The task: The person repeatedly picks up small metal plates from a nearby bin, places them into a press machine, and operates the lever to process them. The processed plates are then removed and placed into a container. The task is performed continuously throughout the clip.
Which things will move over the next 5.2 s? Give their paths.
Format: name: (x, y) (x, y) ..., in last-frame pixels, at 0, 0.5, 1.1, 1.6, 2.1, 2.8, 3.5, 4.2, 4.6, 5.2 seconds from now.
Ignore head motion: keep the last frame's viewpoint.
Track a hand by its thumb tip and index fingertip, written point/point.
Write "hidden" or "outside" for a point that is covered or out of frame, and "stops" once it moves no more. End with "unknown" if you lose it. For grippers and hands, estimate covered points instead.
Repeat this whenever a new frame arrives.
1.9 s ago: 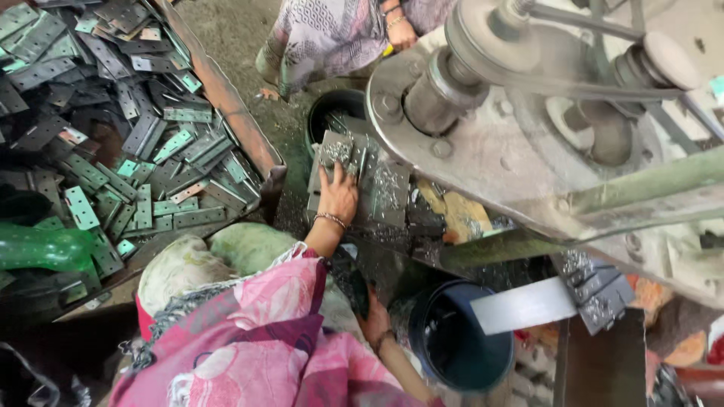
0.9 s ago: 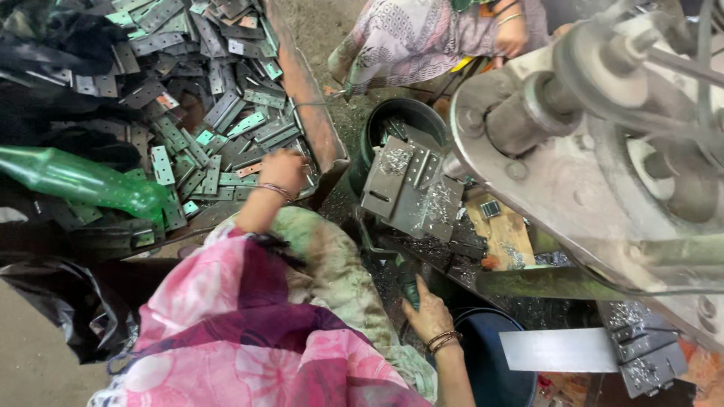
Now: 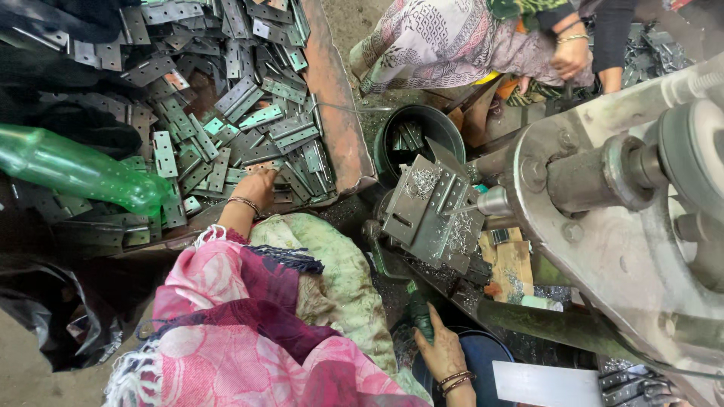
green-handled press lever: (420, 314) (410, 307) (398, 295) (398, 297) (379, 301) (392, 300) (393, 298) (388, 302) (389, 305) (379, 306)
metal hinge plate: (264, 167) (275, 162) (396, 201) (413, 205) (417, 197) (419, 200) (417, 200) (423, 189) stops
left hand: (270, 189)/(279, 174) (269, 170)/(277, 149) (391, 210)/(401, 196) (398, 235)/(391, 227) (398, 235)/(395, 225) (403, 225)/(400, 215) (399, 229)/(396, 219) (403, 218)/(401, 207) stops
right hand: (417, 330)/(430, 299) (405, 327)/(419, 296) (390, 316)/(410, 288) (389, 320)/(412, 289) (371, 324)/(396, 297) (384, 323)/(405, 296) (385, 321)/(405, 295) (379, 326)/(400, 300) (380, 322)/(404, 295) (371, 322)/(395, 297)

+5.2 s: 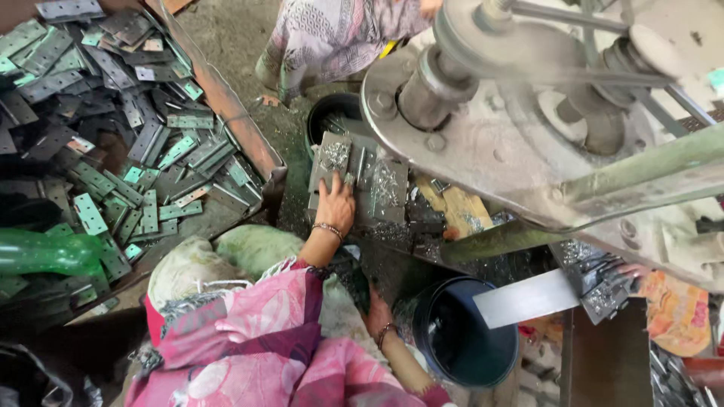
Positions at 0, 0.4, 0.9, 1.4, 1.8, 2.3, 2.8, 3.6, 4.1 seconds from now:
metal hinge plate: (361, 165) (363, 158) (358, 174) (354, 201) (352, 222) (385, 225) (355, 204) (356, 185) (359, 174)
left hand: (350, 204)/(347, 196) (352, 193)/(349, 185) (346, 210)/(343, 203) (340, 231)/(341, 217) (343, 242)/(349, 223) (353, 217)/(356, 203) (344, 231)/(341, 208) (350, 216)/(346, 207) (352, 205)/(348, 196)
right hand: (360, 306)/(374, 275) (357, 304)/(372, 275) (366, 299)/(378, 268) (362, 298)/(375, 264) (362, 297)/(374, 266) (390, 244)/(399, 222) (361, 244)/(358, 217) (360, 307)/(376, 274) (359, 309)/(374, 278)

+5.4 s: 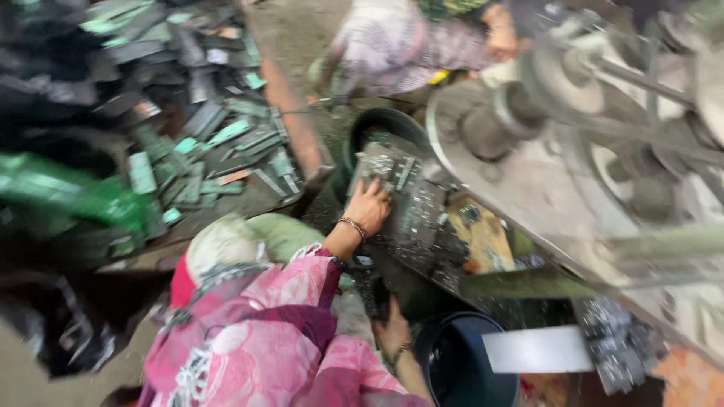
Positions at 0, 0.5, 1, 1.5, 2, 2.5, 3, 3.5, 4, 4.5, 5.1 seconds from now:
green-handled press lever: (380, 300) (401, 290) (413, 305) (402, 294) (388, 288) (381, 287) (377, 288) (375, 295) (372, 299) stops
metal hinge plate: hidden (223, 161) (226, 162) (233, 196) (344, 178) (386, 211) (385, 199) (386, 191) (392, 185) (392, 178) (393, 176)
left hand: (383, 209)/(386, 200) (257, 182)/(255, 177) (256, 192)/(247, 177) (236, 204)/(230, 199) (341, 197)/(336, 185) (384, 247)/(381, 230) (385, 232)/(382, 220) (377, 224)/(375, 216) (375, 214)/(373, 208) (380, 204)/(377, 198) (383, 195)/(381, 190)
right hand: (374, 318)/(394, 289) (399, 309)/(412, 278) (411, 322)/(421, 288) (401, 315)/(413, 283) (385, 307)/(400, 277) (381, 308)/(394, 281) (375, 315)/(392, 282) (370, 320)/(388, 291) (368, 317)/(386, 291) stops

